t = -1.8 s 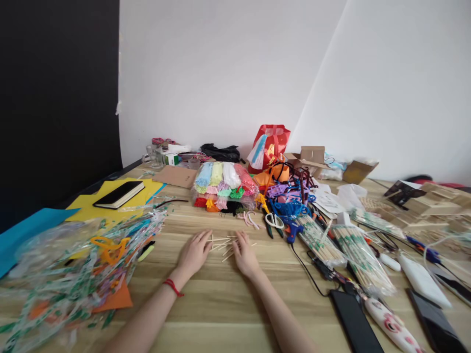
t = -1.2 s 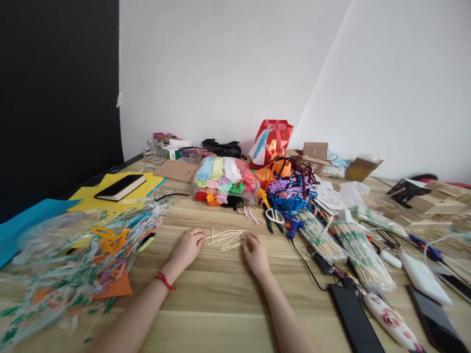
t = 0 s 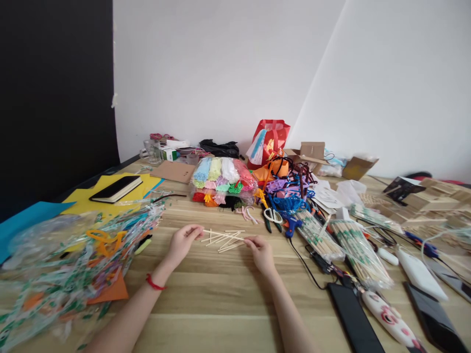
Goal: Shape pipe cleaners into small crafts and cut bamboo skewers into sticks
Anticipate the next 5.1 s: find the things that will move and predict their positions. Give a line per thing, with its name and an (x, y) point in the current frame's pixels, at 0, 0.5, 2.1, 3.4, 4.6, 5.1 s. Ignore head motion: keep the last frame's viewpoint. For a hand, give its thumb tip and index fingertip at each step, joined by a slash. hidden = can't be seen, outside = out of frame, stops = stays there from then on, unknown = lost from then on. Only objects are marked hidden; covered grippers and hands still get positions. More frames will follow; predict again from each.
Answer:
long bamboo skewer: (224, 234) (220, 232) (210, 226) (218, 230) (220, 228) (235, 245)
green-handled cutting pliers: (270, 221) (270, 221) (265, 214) (246, 252) (252, 253) (252, 252)
left hand: (202, 229)/(203, 229) (213, 236)/(209, 227) (210, 235)/(209, 245) (212, 238)/(211, 247) (212, 239)/(213, 242) (229, 255)/(229, 252)
right hand: (246, 241)/(243, 242) (235, 245)/(229, 251) (267, 218)/(266, 226) (247, 268)/(241, 258) (237, 263)/(237, 267) (240, 263)/(232, 260)

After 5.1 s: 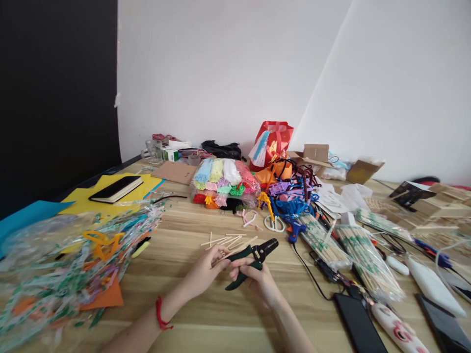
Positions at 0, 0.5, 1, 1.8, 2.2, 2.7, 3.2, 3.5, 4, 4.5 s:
long bamboo skewer: (236, 250) (247, 260) (232, 237) (226, 241) (213, 235) (213, 236) (217, 237) stops
green-handled cutting pliers: (255, 258) (258, 257) (255, 257) (240, 244) (228, 249) (224, 253) (226, 259) (226, 259) stops
left hand: (230, 261)/(230, 257) (240, 270)/(246, 270) (228, 254)/(230, 247) (233, 261)/(232, 250) (223, 246)/(222, 246) (222, 248)/(220, 256) (222, 249)/(218, 260) (222, 250)/(218, 262) (222, 250)/(224, 255) (223, 255)/(223, 255)
right hand: (242, 269)/(234, 267) (249, 271)/(240, 273) (246, 270)/(237, 261) (232, 273)/(232, 260) (228, 281)/(232, 267) (225, 280)/(229, 270) (226, 282)/(224, 269) (228, 284)/(224, 271) (229, 279)/(228, 268) (231, 279)/(229, 268)

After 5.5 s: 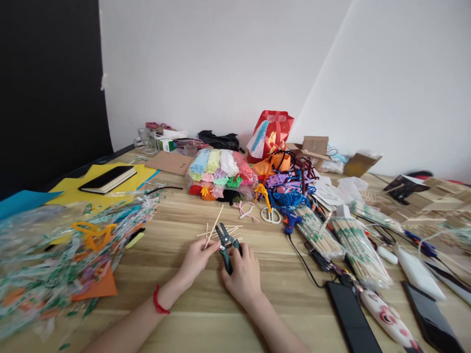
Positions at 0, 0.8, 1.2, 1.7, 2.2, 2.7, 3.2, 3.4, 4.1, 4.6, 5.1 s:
long bamboo skewer: (212, 230) (221, 230) (225, 230) (227, 232) (227, 233) (224, 236) (224, 236) (222, 231) (218, 233) (219, 248) (208, 256)
green-handled cutting pliers: (227, 245) (242, 250) (238, 252) (239, 251) (238, 251) (236, 251) (236, 254) (236, 252) (245, 249) stops
left hand: (222, 243)/(220, 248) (219, 240)/(223, 244) (219, 242)/(219, 249) (214, 241)/(218, 245) (209, 243)/(217, 239) (204, 244)/(217, 238) (205, 244)/(218, 238) (202, 240)/(213, 235) (201, 240)/(210, 240) (218, 252)/(222, 252) (222, 258)/(222, 261)
right hand: (228, 265)/(230, 257) (242, 260)/(237, 254) (241, 267)/(234, 259) (245, 263)/(236, 257) (241, 265)/(236, 261) (237, 266)/(240, 258) (236, 266)/(243, 260) (237, 265)/(244, 251) (242, 250)/(250, 229) (239, 253)/(231, 252) (237, 261)/(225, 258)

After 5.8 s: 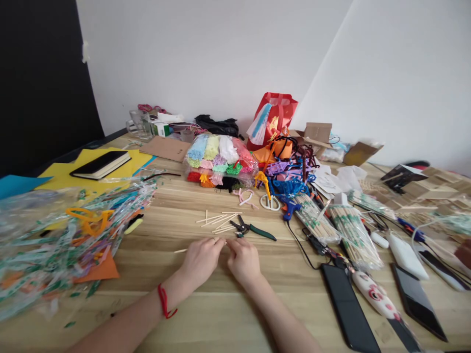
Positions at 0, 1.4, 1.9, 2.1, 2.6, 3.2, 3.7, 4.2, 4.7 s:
long bamboo skewer: (204, 246) (232, 247) (242, 240) (246, 237) (254, 232) (255, 223) (264, 219) (247, 228) (204, 234)
left hand: (216, 248)/(225, 246) (226, 236)/(225, 250) (227, 240)/(227, 245) (226, 240)/(227, 241) (149, 195)/(144, 185) (239, 272)/(239, 241) (190, 253)/(186, 227) (185, 222)/(196, 212) (213, 225)/(213, 245)
right hand: (235, 250)/(225, 247) (231, 246)/(227, 252) (229, 245)/(226, 251) (229, 244)/(225, 250) (251, 222)/(245, 226) (250, 228)/(246, 232) (258, 223)/(253, 225) (246, 225)/(237, 233) (232, 240)/(231, 245)

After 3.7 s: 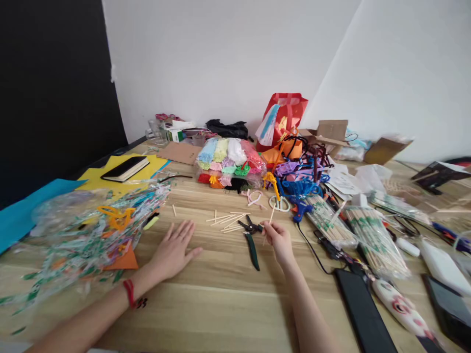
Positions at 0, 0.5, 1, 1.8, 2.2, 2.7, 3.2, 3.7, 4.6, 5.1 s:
long bamboo skewer: (271, 219) (254, 227) (211, 231) (219, 238) (216, 236) (218, 237) (163, 208) (149, 203) (147, 205) (138, 204)
green-handled cutting pliers: (252, 234) (252, 234) (252, 234) (235, 227) (231, 224) (232, 227) (164, 210) (153, 210) (155, 211) (147, 213)
left hand: (200, 248)/(197, 225) (195, 219)/(205, 211) (220, 223)/(221, 241) (228, 241)/(224, 253) (224, 237)/(225, 247) (222, 236)/(228, 238) (167, 204)/(174, 202) (150, 205)/(157, 201) (145, 208)/(155, 203) (137, 208)/(144, 206)
right hand: (264, 223)/(260, 225) (252, 224)/(244, 232) (239, 238)/(238, 243) (244, 231)/(246, 242) (247, 243)/(229, 231) (234, 257)/(225, 230) (187, 224)/(182, 217) (171, 220)/(169, 218) (170, 224)/(167, 222) (165, 225)/(160, 224)

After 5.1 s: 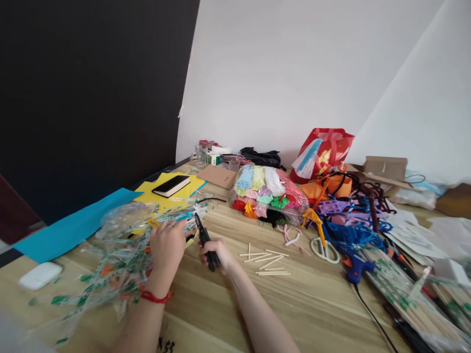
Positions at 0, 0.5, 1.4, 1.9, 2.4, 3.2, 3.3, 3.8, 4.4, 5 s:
long bamboo skewer: (184, 224) (188, 222) (190, 226) (188, 227) (189, 226) (197, 223) (199, 220) (217, 236) (241, 285) (276, 278)
green-handled cutting pliers: (205, 240) (210, 234) (210, 238) (207, 241) (210, 237) (228, 225) (236, 225) (319, 273) (320, 277) (329, 282)
left hand: (183, 227)/(188, 225) (187, 226)/(193, 221) (189, 230)/(197, 224) (188, 230)/(195, 225) (186, 229)/(193, 223) (198, 225)/(202, 218) (201, 229)/(208, 216) (222, 242)/(226, 231) (253, 258)/(249, 255) (272, 260)/(264, 251)
right hand: (205, 251)/(200, 248) (214, 249)/(204, 241) (210, 252)/(204, 245) (206, 253)/(201, 250) (209, 249)/(205, 246) (223, 236)/(220, 229) (230, 239)/(229, 227) (310, 287)/(324, 279) (310, 278)/(328, 268) (282, 290)/(275, 293)

